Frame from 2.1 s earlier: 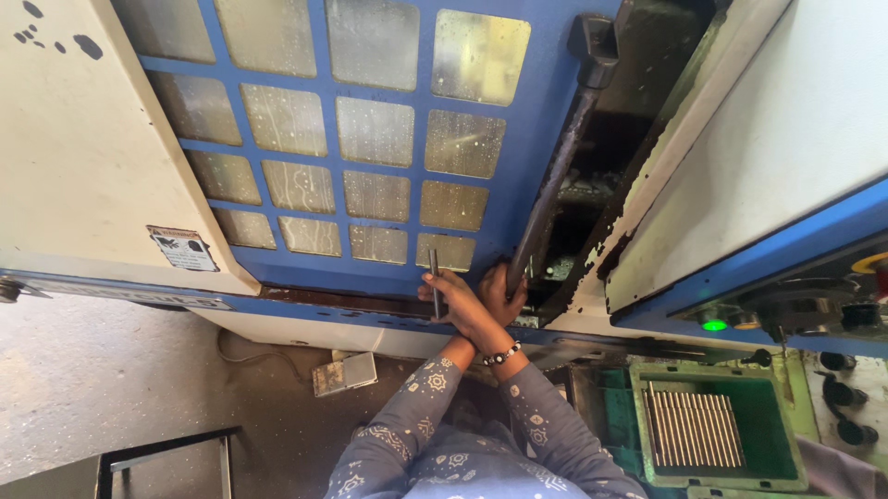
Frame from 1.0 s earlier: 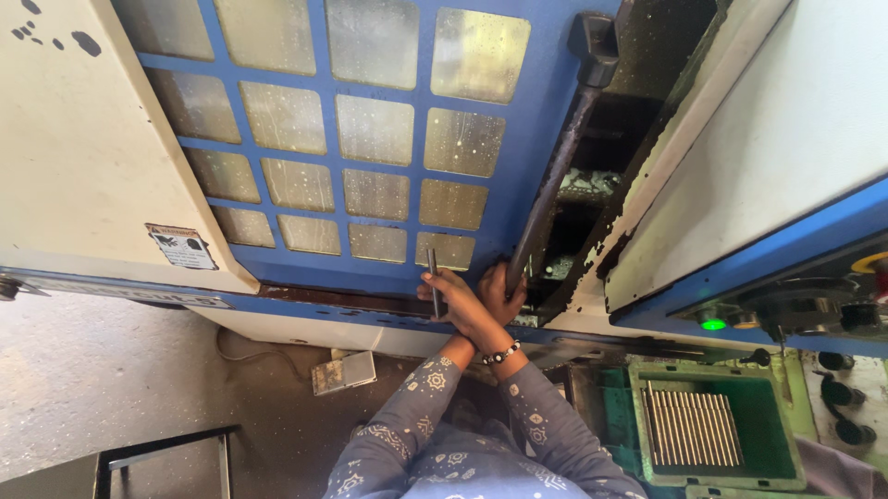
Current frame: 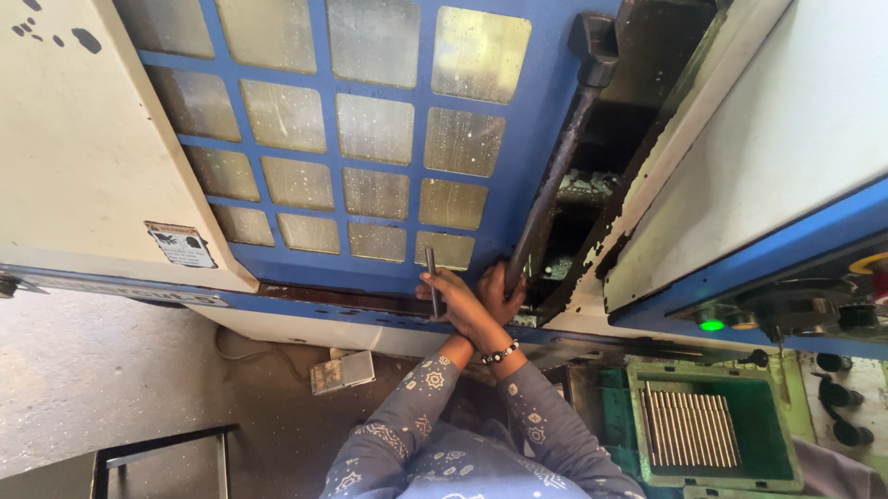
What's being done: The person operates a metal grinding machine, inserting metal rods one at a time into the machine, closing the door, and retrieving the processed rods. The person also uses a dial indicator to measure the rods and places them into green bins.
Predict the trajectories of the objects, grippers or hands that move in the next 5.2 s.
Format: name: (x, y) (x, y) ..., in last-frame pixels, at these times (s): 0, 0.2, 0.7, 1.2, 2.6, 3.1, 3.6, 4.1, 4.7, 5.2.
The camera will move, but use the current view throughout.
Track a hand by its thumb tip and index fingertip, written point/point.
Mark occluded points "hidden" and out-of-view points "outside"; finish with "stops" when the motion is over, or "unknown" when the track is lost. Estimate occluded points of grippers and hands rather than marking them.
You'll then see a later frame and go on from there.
blue sliding door with black handle: (375, 144) (374, 144) (375, 144) (374, 144) (363, 147) (369, 147) (389, 145) (399, 146) (382, 154) (366, 152)
steel rod: (431, 281) (431, 281) (432, 282) (433, 283) (434, 300) (431, 295) (427, 285) (428, 276) (416, 276) (418, 282)
left hand: (521, 281)/(510, 269) (521, 281)/(510, 273) (522, 280)/(511, 272) (521, 283)/(507, 265) (514, 278)/(509, 275) (519, 283)/(508, 276) (528, 293)/(515, 275) (532, 298)/(520, 277) (525, 294)/(517, 280) (512, 287)/(505, 278)
right hand: (425, 275)/(426, 279) (425, 275)/(425, 278) (426, 275)/(425, 279) (426, 276)/(424, 279) (427, 301)/(422, 304) (421, 293)/(418, 297) (418, 276)/(418, 279) (422, 267)/(420, 270) (415, 261)/(403, 288) (426, 255)/(405, 293)

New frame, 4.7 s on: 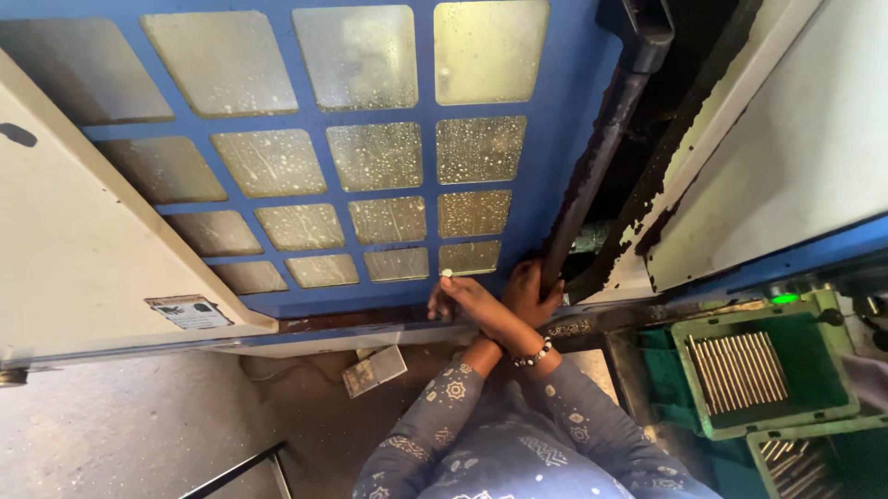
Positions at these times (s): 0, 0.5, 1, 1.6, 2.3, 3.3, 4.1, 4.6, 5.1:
blue sliding door with black handle: (377, 164) (360, 166) (297, 179) (257, 187) (211, 188) (231, 232) (234, 240) (229, 235) (239, 247)
steel rod: (447, 292) (450, 298) (414, 317) (409, 317) (475, 283) (390, 196) (349, 188) stops
steel rod: hidden hidden hidden hidden hidden (389, 189) (370, 222) (365, 207) (368, 208)
left hand: (562, 283)/(550, 270) (548, 280)/(538, 272) (498, 289)/(486, 276) (468, 296)/(458, 289) (419, 286)/(415, 278) (300, 295)/(297, 291) (302, 302)/(299, 295) stops
right hand: (444, 279)/(436, 307) (453, 269)/(439, 312) (416, 279)/(412, 317) (407, 309)/(402, 322) (452, 271)/(436, 285) (422, 170)/(398, 173) (353, 179)/(357, 193) (340, 222)/(372, 182) (345, 217)/(375, 180)

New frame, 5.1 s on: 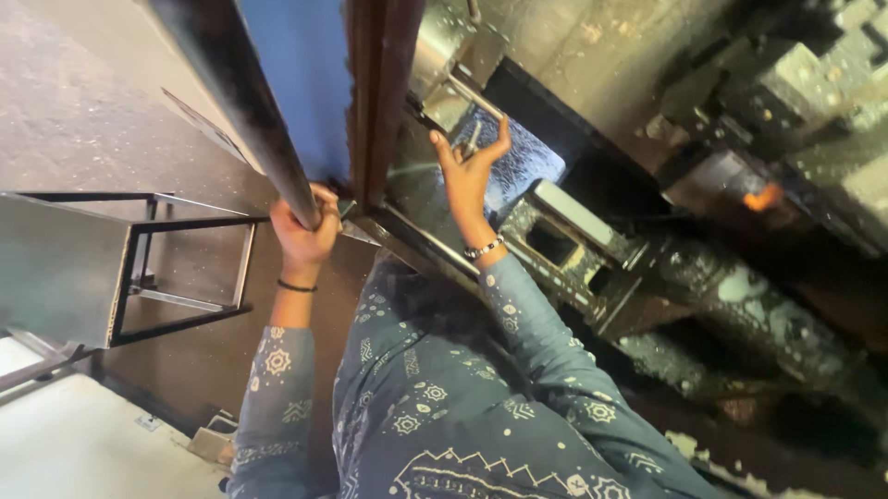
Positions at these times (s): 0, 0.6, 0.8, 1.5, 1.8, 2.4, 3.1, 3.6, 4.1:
blue sliding door with black handle: (298, 90) (307, 60) (315, 133) (371, 220) (454, 247) (597, 241) (597, 241) (574, 357) hidden
steel rod: (469, 143) (506, 383) outside outside outside outside outside outside outside
left hand: (331, 202)/(330, 197) (342, 146)/(326, 134) (335, 140)/(319, 118) (403, 194)/(400, 187) (508, 299)/(506, 282) (590, 422)/(610, 385) (599, 427)/(616, 408) (594, 470)/(622, 441) outside
right hand: (438, 135)/(503, 116) (517, 384)/(513, 365) outside outside outside outside outside outside outside

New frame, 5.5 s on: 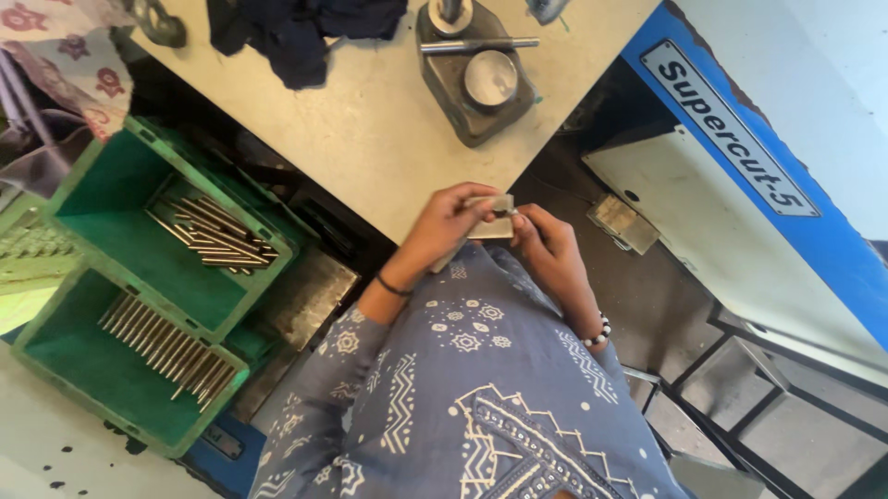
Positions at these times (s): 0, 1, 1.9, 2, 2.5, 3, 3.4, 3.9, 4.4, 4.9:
steel rod: (513, 225) (500, 236) (596, 256) (596, 259) (592, 269) (566, 311) (559, 305) (674, 382) (758, 439) (874, 472)
square slotted metal gauge: (490, 216) (485, 223) (419, 170) (419, 170) (419, 170) (419, 170) (419, 170) (419, 170) hidden hidden
dark cloth rag: (298, 30) (298, 30) (317, 17) (322, 9) outside (263, 17) (263, 17) (263, 17) hidden hidden
small dark slotted metal gauge: hidden hidden hidden hidden (332, 89) (355, 115) (376, 137) (603, 320) (718, 381) (823, 407)
left hand: (491, 202)/(500, 193) (513, 212)/(510, 217) (327, 13)/outside (326, 16)/outside outside (352, 107)/(352, 54) (393, 152)/(402, 133) (637, 342)/(651, 333) (761, 412)/(770, 411) (873, 436)/(874, 437)
right hand: (516, 221)/(508, 228) (504, 238)/(499, 225) (592, 223)/(587, 229) (589, 222)/(584, 225) (586, 245)/(582, 243) (573, 292)/(574, 278) (553, 308)/(559, 295) (663, 390)/(680, 367) (758, 447)/(761, 429) (863, 478)/(872, 481)

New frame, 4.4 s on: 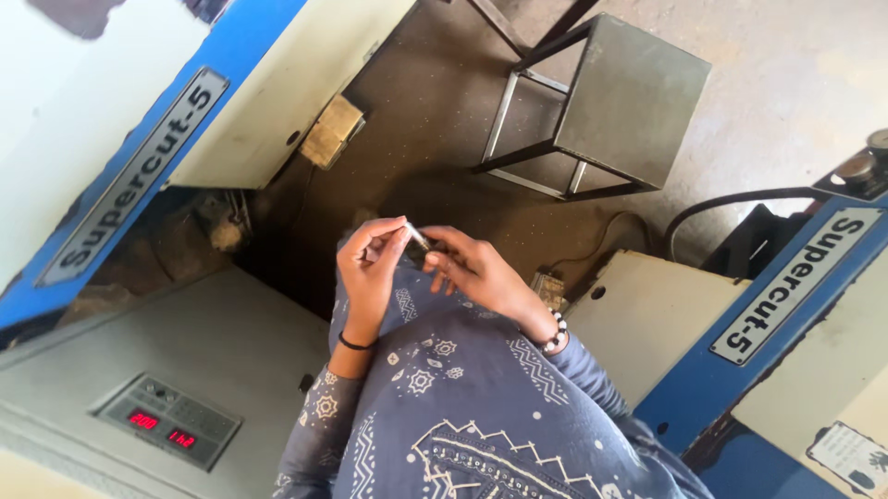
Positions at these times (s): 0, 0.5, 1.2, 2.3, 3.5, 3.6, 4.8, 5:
steel rod: (431, 249) (485, 72) outside outside hidden hidden outside outside
small dark slotted metal gauge: (394, 238) (437, 72) outside hidden hidden hidden hidden hidden
left hand: (404, 235)/(404, 222) (451, 47)/(454, 41) outside outside (426, 35)/(419, 39) (425, 27)/(417, 32) outside outside
right hand: (434, 261)/(425, 234) (488, 96)/(498, 72) outside outside outside outside outside outside

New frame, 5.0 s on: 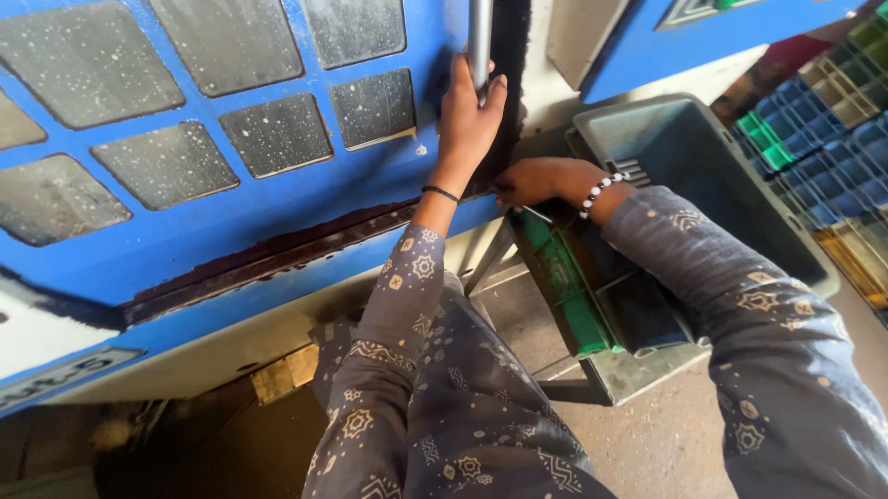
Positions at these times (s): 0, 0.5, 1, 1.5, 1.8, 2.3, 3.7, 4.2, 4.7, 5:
blue sliding door with silver handle: (215, 90) (54, 133) outside outside outside outside outside outside outside (86, 152)
steel rod: (527, 209) (435, 214) (269, 142) (231, 111) (212, 80) (201, 82) (176, 87) (174, 86) (174, 86) hidden
steel rod: hidden hidden (192, 82) (202, 80) (231, 112) (218, 126) (228, 134) (239, 125) (666, 79) (687, 49)
left hand: (501, 77)/(481, 63) (299, 116)/(283, 115) (72, 182)/(41, 185) outside outside outside outside outside (57, 215)/outside (195, 174)/(157, 153)
right hand: (497, 203)/(500, 197) (431, 225)/(427, 211) (224, 102)/(238, 118) (251, 66)/(228, 69) (248, 41)/(218, 74) (203, 48)/(205, 85) (171, 157)/(218, 76) (221, 147)/(232, 90) (634, 80)/(675, 42) (659, 61)/(738, 5)

